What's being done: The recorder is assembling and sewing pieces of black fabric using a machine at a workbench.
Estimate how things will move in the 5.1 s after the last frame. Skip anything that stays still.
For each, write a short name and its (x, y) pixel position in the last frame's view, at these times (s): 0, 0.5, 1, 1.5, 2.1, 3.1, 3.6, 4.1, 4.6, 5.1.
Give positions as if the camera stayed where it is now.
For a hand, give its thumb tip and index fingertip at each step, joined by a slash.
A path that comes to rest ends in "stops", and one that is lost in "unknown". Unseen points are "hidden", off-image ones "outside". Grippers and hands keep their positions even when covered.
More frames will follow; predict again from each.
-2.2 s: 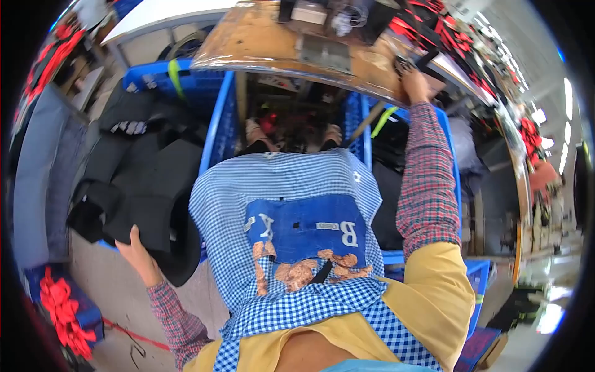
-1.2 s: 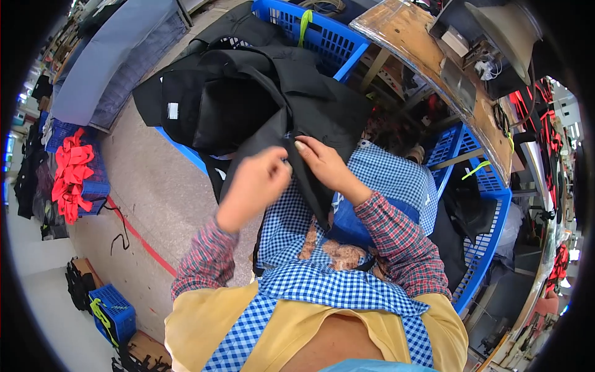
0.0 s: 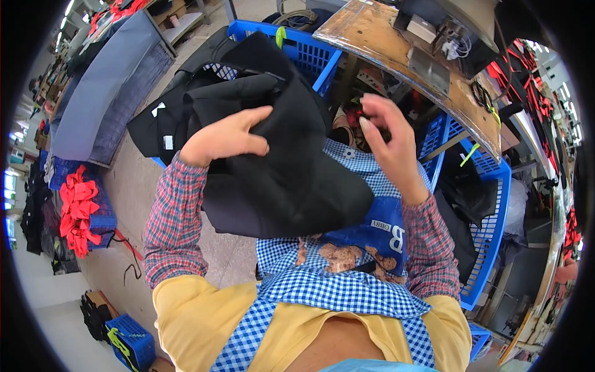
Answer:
black fabric panel: (288, 177) (303, 193) (317, 131) (350, 73) (375, 55) (375, 101) (428, 187) (451, 163) (455, 132) (459, 118)
black fabric panel: hidden hidden hidden hidden hidden hidden (306, 201) (319, 129) (354, 84) (365, 80)
left hand: (265, 149)/(281, 125) (259, 203)/(288, 186) (281, 72)/(289, 60) (320, 8)/(324, 2) outside (371, 60)/(372, 45) (407, 180)/(402, 157) (387, 81)/(395, 80) (402, 52)/(405, 52) (399, 41)/(405, 34)
right hand: (364, 124)/(366, 105) (383, 110)/(366, 95) (397, 90)/(400, 92) (418, 63)/(411, 60) (430, 54)/(422, 49) (487, 116)/(483, 108) (442, 172)/(455, 166) (456, 116)/(461, 124) (460, 82)/(463, 93) (463, 69)/(465, 79)

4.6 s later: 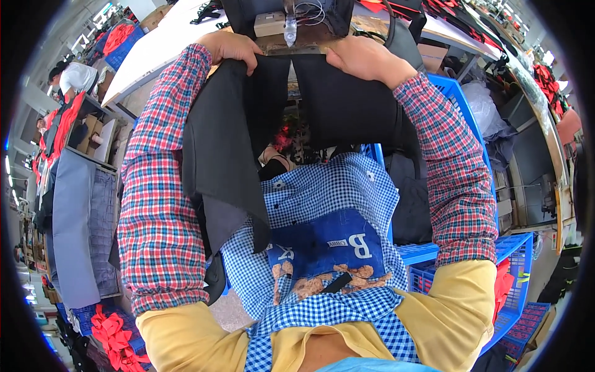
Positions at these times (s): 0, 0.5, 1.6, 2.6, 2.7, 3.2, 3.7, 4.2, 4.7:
black fabric panel: (353, 107) (350, 88) (415, 187) (415, 187) hidden hidden hidden hidden hidden
black fabric panel: (232, 135) (247, 116) (286, 167) (373, 208) (388, 189) (368, 124) (362, 88) (363, 80) (421, 67)
black fabric panel: hidden hidden hidden (306, 252) (322, 234) (269, 185) (283, 155) (291, 138) (267, 129)
left hand: (252, 72)/(261, 65) (251, 58)/(258, 43) (294, 72)/(287, 68) (328, 176)/(311, 148) (308, 179)/(295, 145) (270, 91)/(267, 80) (270, 64)/(269, 55) (271, 57)/(274, 51) (217, 62)/(220, 57)
right hand: (327, 51)/(342, 57) (324, 35)/(337, 40) (324, 65)/(325, 43) (357, 175)/(368, 165) (358, 145)/(376, 137) (329, 64)/(350, 73) (323, 40)/(337, 46) (322, 31)/(336, 36) (412, 26)/(416, 22)

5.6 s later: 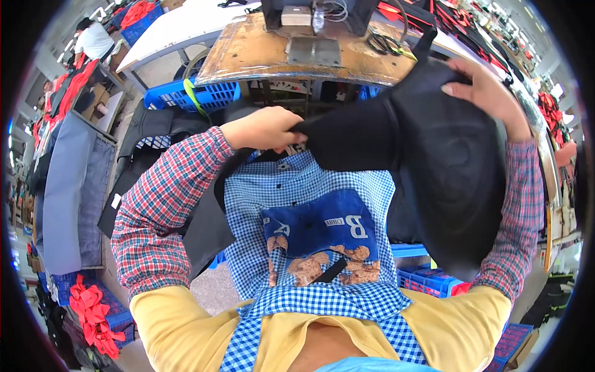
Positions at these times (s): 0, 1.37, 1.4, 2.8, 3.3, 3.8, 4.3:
black-handled scissors with green ribbon: (382, 43) (382, 43) (382, 43) hidden hidden (378, 45) (381, 85)
black fabric panel: (428, 149) (379, 158) (379, 153) (363, 71) (405, 74) (425, 159) (425, 159)
black fabric panel: (209, 223) (240, 180) (245, 174) (269, 85) (244, 81) (264, 118) (272, 137)
left hand: (303, 138)/(292, 141) (271, 116)/(287, 102) (272, 107)/(288, 95) (272, 29)/(269, 33) (241, 26)/(242, 27) (256, 73)/(265, 65) (271, 88)/(276, 82)
right hand: (447, 89)/(442, 65) (363, 105)/(374, 107) (362, 97)/(375, 102) (342, 31)/(351, 35) (398, 32)/(403, 36) (381, 41)/(385, 38) (376, 91)/(374, 82)

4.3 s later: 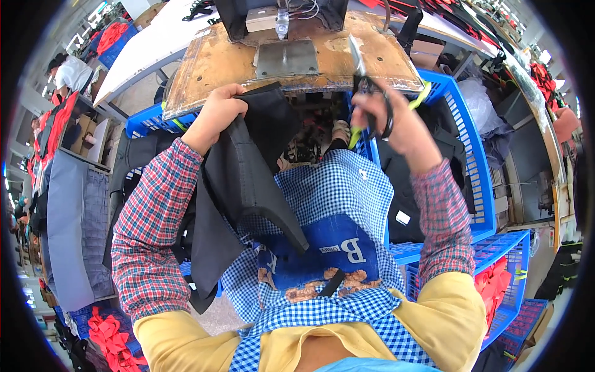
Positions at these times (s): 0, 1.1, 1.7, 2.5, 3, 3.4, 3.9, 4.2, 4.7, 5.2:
black-handled scissors with green ribbon: (366, 88) (330, 157) (364, 156) (428, 90) (358, 35) (364, 33) stops
black fabric panel: (253, 163) (260, 172) (236, 119) (238, 120) (269, 164) (335, 179) (389, 201) (386, 178) (375, 120) (372, 97)
black fabric panel: (212, 237) (215, 238) hidden hidden (217, 220) (233, 253) (293, 267) (273, 239) (242, 143) (250, 118)
left hand: (244, 109)/(248, 100) (252, 116)/(260, 105) (226, 66)/(231, 61) (230, 66)/(241, 60) (254, 113)/(265, 98) (329, 125)/(329, 117) (359, 184)/(334, 174) (292, 157)/(268, 139) (252, 71)/(260, 63) (257, 56)/(259, 46)
right hand: (361, 98)/(358, 84) (318, 154)/(317, 157) (363, 153)/(358, 165) (426, 98)/(431, 85) (346, 21)/(355, 18) (387, 106)/(374, 79) (396, 186)/(393, 148) (365, 135)/(380, 124) (344, 56)/(354, 60) (337, 37)/(347, 41)

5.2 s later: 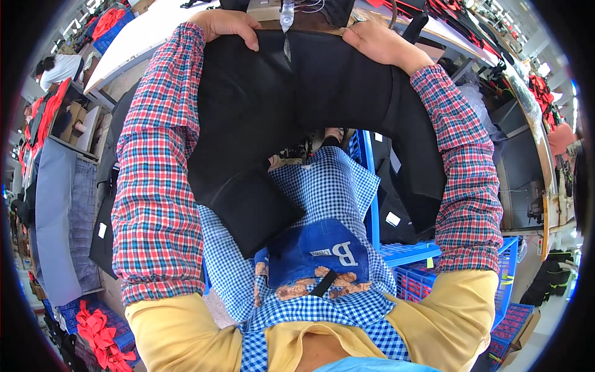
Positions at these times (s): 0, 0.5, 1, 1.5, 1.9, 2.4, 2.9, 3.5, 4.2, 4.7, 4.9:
black fabric panel: (372, 98) (369, 90) (371, 84) (416, 199) (416, 199) (416, 199) hidden hidden hidden hidden hidden
black fabric panel: (244, 112) (244, 104) (249, 96) (229, 160) (388, 183) (345, 241) (351, 250) (371, 122) (369, 84) (368, 76) (368, 69)
black fabric panel: hidden hidden hidden hidden hidden hidden (187, 304) (222, 154) (242, 105) (248, 98) (246, 95)
left hand: (256, 47)/(259, 38) (255, 43)/(261, 40) (257, 35)/(260, 34) (223, 58)/(229, 47) (281, 173)/(256, 143) (303, 232)/(288, 210) (258, 234)/(259, 237) (260, 80)/(250, 70) (259, 46)/(256, 41) (259, 35)/(259, 33) (248, 28)/(245, 23)
right hand: (342, 33)/(351, 38) (342, 28)/(353, 35) (347, 21)/(353, 26) (380, 44)/(382, 4) (457, 97)/(454, 65) (335, 236)/(348, 207) (343, 230)/(364, 192) (348, 55)/(364, 65) (342, 24)/(351, 32) (342, 18)/(352, 24) (357, 19)/(361, 19)

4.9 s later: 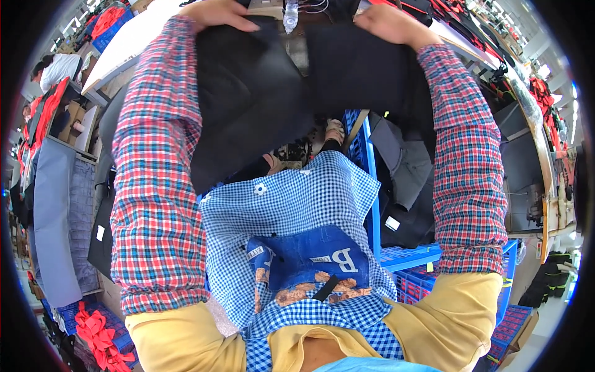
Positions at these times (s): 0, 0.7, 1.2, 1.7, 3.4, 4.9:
black fabric panel: (372, 73) (413, 231) (413, 231) (413, 231) (413, 231) hidden
black fabric panel: (246, 98) (292, 276) (405, 228) (430, 162) (461, 197) (415, 175)
left hand: (249, 29)/(246, 23) (272, 134)/(255, 122) (264, 104)/(270, 102) (311, 61)/(310, 62) (277, 177)/(272, 140) (406, 300)/(427, 296)
right hand: (361, 21)/(365, 21) (333, 150)/(322, 121) (430, 134)/(425, 120) (442, 95)/(442, 86) (502, 172)/(499, 166) (388, 210)/(393, 195)

